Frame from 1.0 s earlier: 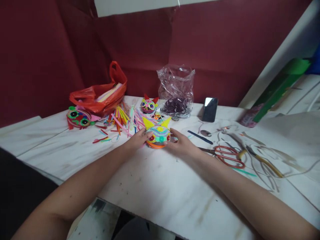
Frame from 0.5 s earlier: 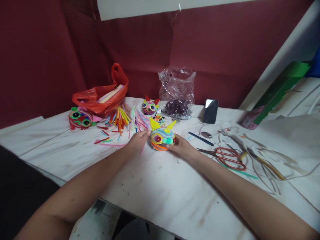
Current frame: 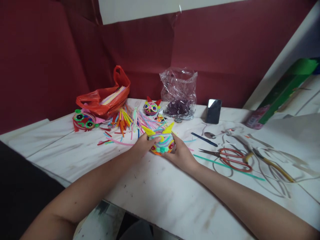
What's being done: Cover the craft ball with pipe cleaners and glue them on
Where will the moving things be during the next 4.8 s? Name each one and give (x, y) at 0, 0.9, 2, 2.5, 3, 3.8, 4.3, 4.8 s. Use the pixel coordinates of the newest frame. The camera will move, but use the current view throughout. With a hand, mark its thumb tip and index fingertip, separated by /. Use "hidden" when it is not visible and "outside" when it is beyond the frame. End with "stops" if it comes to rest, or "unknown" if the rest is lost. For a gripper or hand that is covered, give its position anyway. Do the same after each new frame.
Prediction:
left hand: (162, 138)/(160, 133) (161, 137)/(158, 131) (161, 138)/(159, 130) (162, 140)/(158, 130) (163, 140)/(157, 132) (155, 133)/(158, 134) (150, 132)/(151, 130) (160, 139)/(157, 133)
right hand: (161, 152)/(166, 133) (161, 153)/(169, 133) (161, 153)/(168, 133) (161, 154)/(168, 136) (159, 155)/(168, 140) (164, 147)/(166, 136) (165, 146)/(167, 138) (176, 135)/(170, 138)

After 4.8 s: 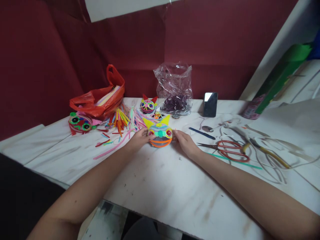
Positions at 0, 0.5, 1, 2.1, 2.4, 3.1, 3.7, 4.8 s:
pipe-cleaner craft ball with yellow ears: (160, 135) (159, 135) (160, 135) (163, 143) (164, 141) (162, 142) (159, 143) (159, 143)
light blue pipe cleaner: hidden hidden hidden hidden hidden (184, 136) (176, 130) (155, 134)
left hand: (157, 136)/(154, 131) (160, 138)/(154, 129) (158, 135)/(154, 129) (164, 156)/(161, 131) (164, 153)/(161, 130) unknown
right hand: (173, 131)/(168, 135) (169, 135)/(166, 135) (169, 134)/(167, 138) (191, 118)/(190, 119) (219, 103)/(219, 106) (183, 132)/(183, 132) (179, 129)/(178, 132) (174, 141)/(173, 149)

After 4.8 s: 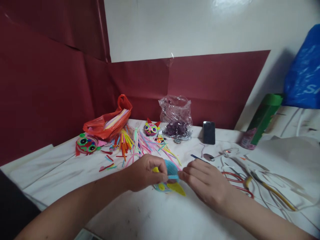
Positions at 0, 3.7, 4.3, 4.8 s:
white hot glue gun: (234, 157) (229, 141) (212, 192) (206, 195)
light blue pipe cleaner: (173, 177) (192, 164) stops
right hand: (185, 178)/(183, 185) (229, 148)/(225, 149) (215, 201)/(209, 193) (208, 200)/(204, 198)

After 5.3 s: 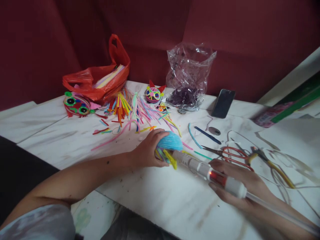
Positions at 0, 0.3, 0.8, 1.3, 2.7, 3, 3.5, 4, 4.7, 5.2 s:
white hot glue gun: (209, 173) (207, 171) (210, 169) (210, 168) (213, 159) (211, 161) (214, 157) (213, 157) (210, 166) (208, 168)
left hand: (166, 165)/(170, 134) (166, 164)/(171, 134) (166, 163)/(168, 132) (167, 164)/(168, 132) (166, 162)/(164, 130) (167, 162)/(165, 131) (167, 161)/(162, 130) (166, 162)/(163, 130) (168, 164)/(171, 134) (170, 167)/(174, 137)
right hand: (213, 175)/(211, 176) (212, 173)/(210, 176) (217, 172)/(214, 175) (214, 172)/(209, 173) (215, 169)/(218, 173) (212, 170)/(211, 171) (217, 167)/(217, 169) (216, 168)/(214, 169) (213, 174)/(212, 175) (212, 176)/(211, 177)

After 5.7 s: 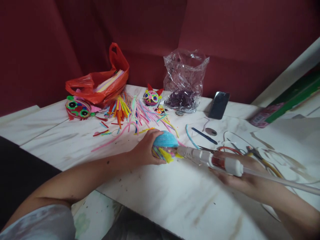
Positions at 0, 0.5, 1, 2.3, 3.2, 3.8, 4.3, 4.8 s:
white hot glue gun: (209, 159) (215, 152) (217, 126) (217, 132) stops
light blue pipe cleaner: (190, 137) (190, 137) (190, 137) (188, 137) (165, 150) (159, 149) (158, 150) (155, 151)
left hand: (165, 164)/(165, 134) (163, 162)/(162, 133) (162, 159)/(162, 131) (161, 158)/(162, 131) (163, 161)/(165, 134) (165, 162)/(165, 134) (165, 163)/(166, 135) (166, 165)/(166, 136)
right hand: (213, 168)/(219, 173) (219, 162)/(219, 163) (221, 132)/(222, 130) (189, 136)/(184, 136) (177, 152)/(175, 156) (174, 152)/(173, 157) (170, 150)/(175, 156) (168, 151)/(171, 158)

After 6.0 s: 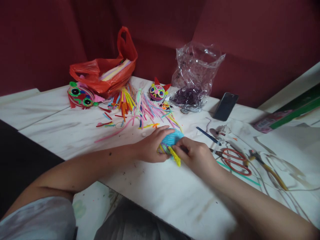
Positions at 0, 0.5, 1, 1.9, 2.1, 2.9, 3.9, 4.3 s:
pipe-cleaner craft ball with yellow ears: (171, 144) (172, 143) (172, 142) (165, 142) (164, 142) (163, 141) (163, 137) (161, 137)
light blue pipe cleaner: (174, 145) (176, 146) (176, 145) (169, 142) stops
left hand: (169, 157)/(175, 132) (169, 143)/(174, 131) (169, 143)/(172, 131) (164, 142)/(161, 131) (164, 139)/(160, 130) (164, 145)/(163, 130) (163, 136)/(164, 124) (164, 143)/(162, 127)
right hand: (174, 147)/(177, 151) (186, 147)/(189, 152) (184, 146)/(185, 149) (180, 141)/(179, 144) (179, 141)/(177, 144) (176, 141)/(181, 143) (176, 140)/(179, 141) (176, 139)/(175, 141)

